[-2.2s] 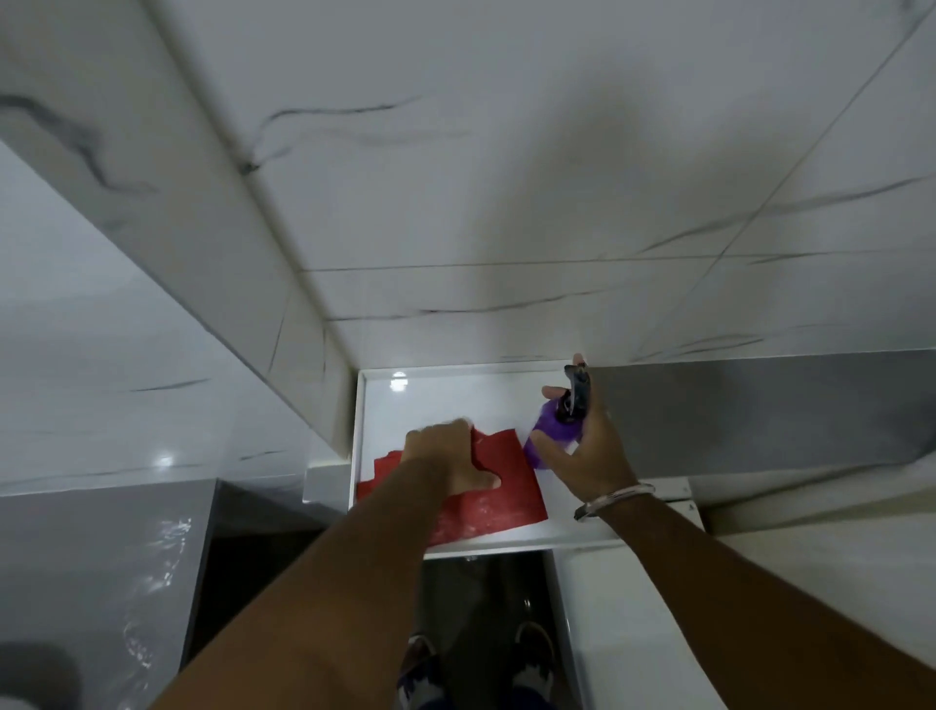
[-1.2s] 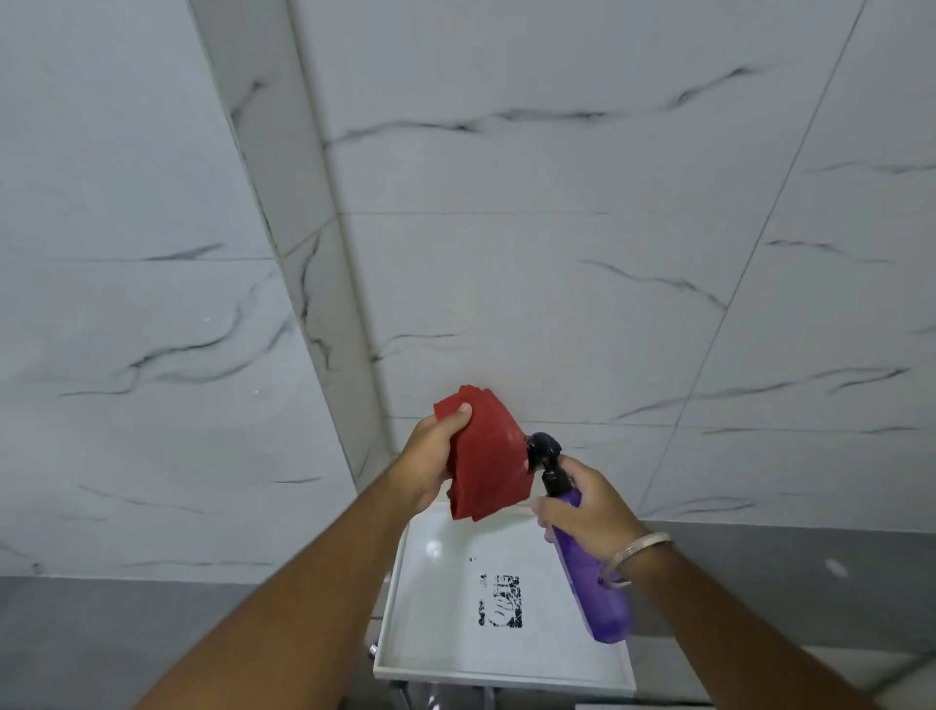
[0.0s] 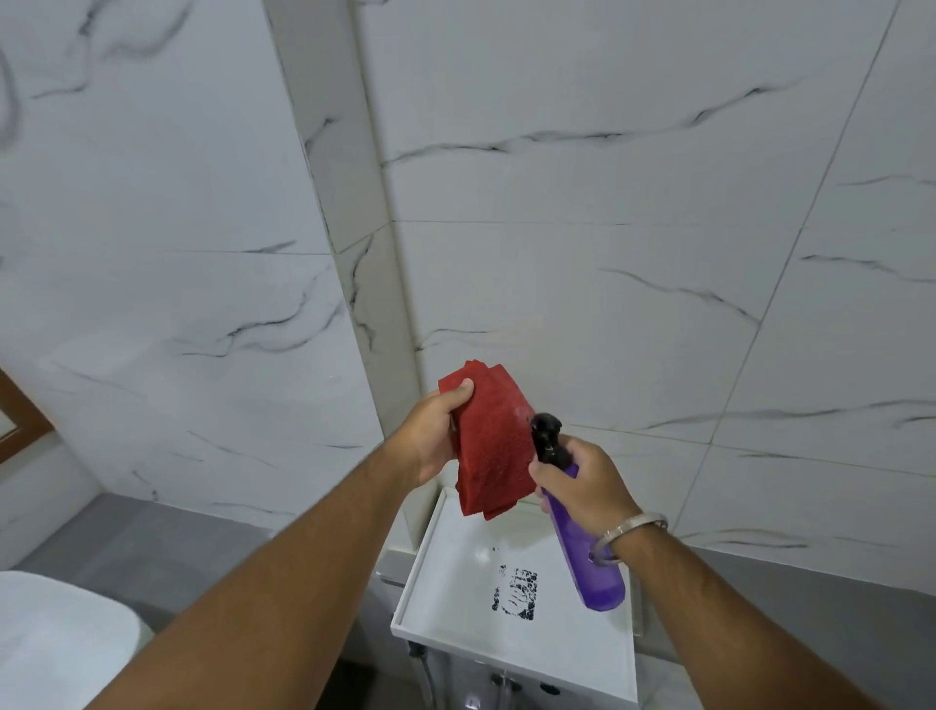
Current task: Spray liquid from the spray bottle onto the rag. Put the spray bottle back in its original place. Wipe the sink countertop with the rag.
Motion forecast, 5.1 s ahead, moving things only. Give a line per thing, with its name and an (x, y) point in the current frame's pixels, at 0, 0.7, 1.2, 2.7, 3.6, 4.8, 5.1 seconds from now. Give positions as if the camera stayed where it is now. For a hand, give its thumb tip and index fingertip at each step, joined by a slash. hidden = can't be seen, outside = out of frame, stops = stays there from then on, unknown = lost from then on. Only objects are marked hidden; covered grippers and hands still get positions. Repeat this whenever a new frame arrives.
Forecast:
red rag: (490, 438) (447, 466) (339, 513) (280, 567) (274, 560) (241, 620) (280, 569)
purple spray bottle: (576, 523) (538, 535) (557, 584) hidden hidden hidden hidden
left hand: (470, 383)/(488, 393) (420, 412)/(437, 416) (311, 454)/(337, 462) (138, 578)/(139, 571) (140, 573)/(140, 552) (145, 577)/(132, 551) (118, 632)/(49, 613)
right hand: (533, 471)/(534, 471) (524, 493)/(529, 494) (545, 554)/(602, 578) (288, 612)/(286, 573) (254, 591)/(240, 564) (233, 673)/(207, 650) (271, 595)/(262, 565)

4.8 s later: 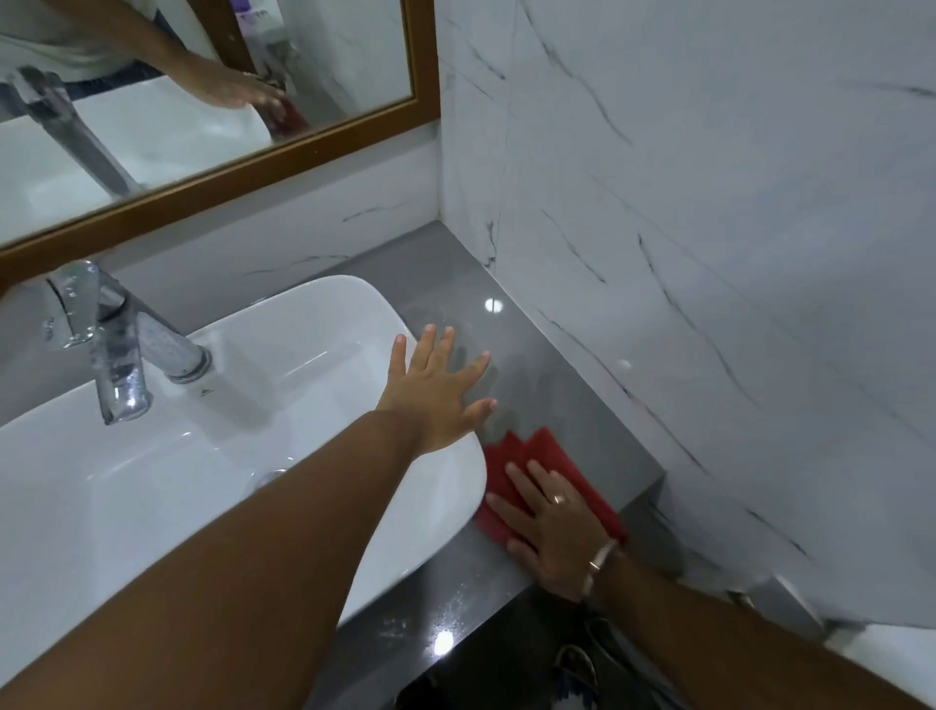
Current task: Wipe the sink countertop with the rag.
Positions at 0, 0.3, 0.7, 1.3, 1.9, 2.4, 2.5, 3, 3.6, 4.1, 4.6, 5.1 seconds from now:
red rag: (544, 495) (599, 463) (479, 572) (312, 708) (316, 704) (444, 595) (446, 603) (371, 667) (372, 647) (582, 481) outside outside
left hand: (493, 398)/(483, 347) (472, 479)/(410, 390) (163, 704)/(143, 602) (125, 702)/(108, 608) outside/(124, 611) (132, 701)/(127, 607) (130, 702)/(125, 608) (132, 703)/(128, 606) outside/(131, 607) outside/(123, 608) outside/(64, 696) outside
right hand: (519, 546)/(501, 496) (578, 484)/(577, 438) (460, 630)/(456, 582) outside outside/(253, 693) (404, 627)/(415, 568) (400, 626)/(423, 573) outside/(365, 643) outside/(335, 650) (549, 502)/(568, 462) outside/(274, 693) outside

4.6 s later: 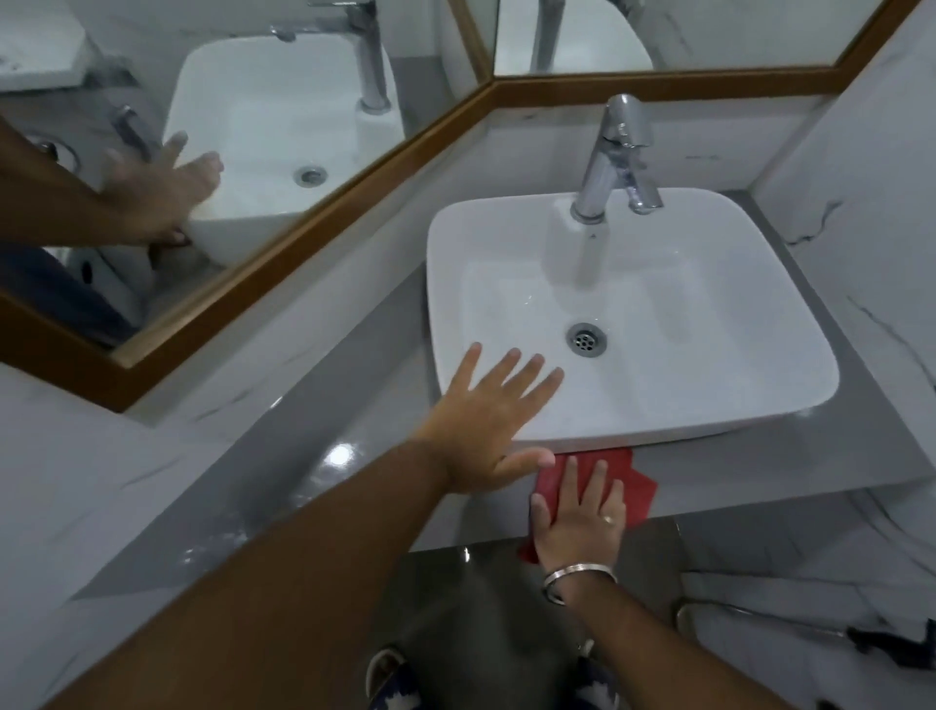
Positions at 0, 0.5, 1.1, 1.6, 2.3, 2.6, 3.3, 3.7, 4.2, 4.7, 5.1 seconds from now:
red rag: (591, 493) (509, 498) (487, 490) (485, 490) (417, 511) (473, 491) (371, 476) (387, 447) (307, 466) (336, 471) (216, 536)
left hand: (540, 453)/(539, 371) (359, 412)/(371, 367) (356, 403)/(371, 369) (356, 402)/(371, 369) (354, 401)/(371, 369) (356, 404)/(369, 373) (146, 515)/(23, 466) unknown
right hand: (533, 484)/(564, 471) (485, 520)/(498, 475) (456, 517)/(459, 463) (450, 512)/(448, 462) (407, 564)/(381, 510) (452, 512)/(440, 463) (343, 504)/(333, 456) (349, 462)/(356, 414) (285, 499)/(256, 469) (335, 490)/(301, 459) (159, 588)/(155, 537)

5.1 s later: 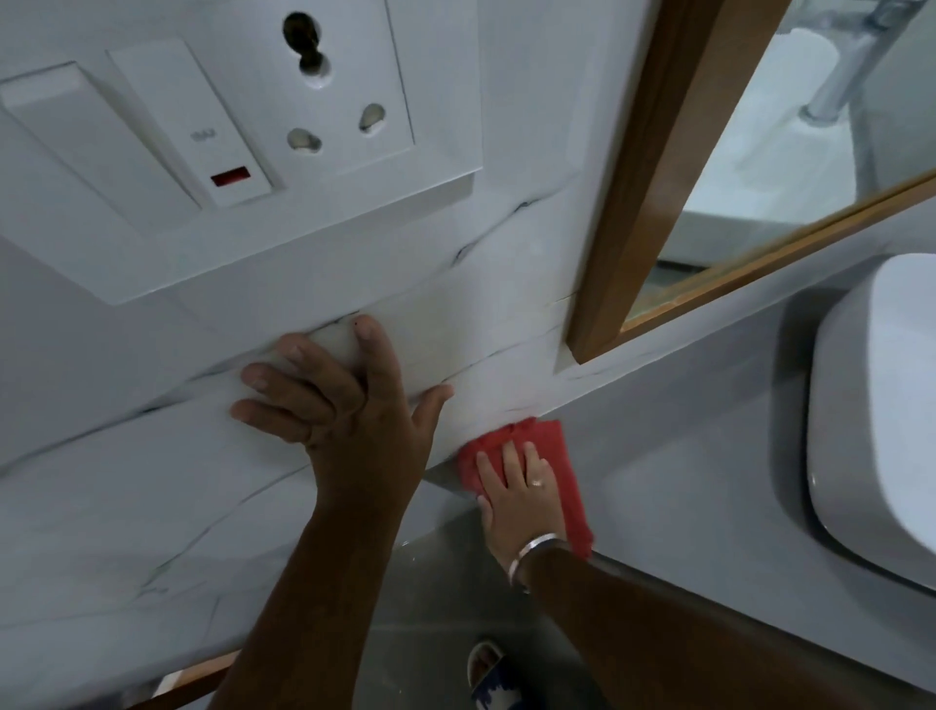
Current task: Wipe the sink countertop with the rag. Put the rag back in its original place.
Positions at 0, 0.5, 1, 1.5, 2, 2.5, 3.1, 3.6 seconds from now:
red rag: (529, 483) (657, 466) (720, 448) (632, 505) (641, 507) outside hidden outside
right hand: (477, 503)/(481, 457) (578, 459)/(597, 421) (686, 441)/(691, 402) (638, 579)/(625, 514) (677, 553)/(669, 535) outside unknown

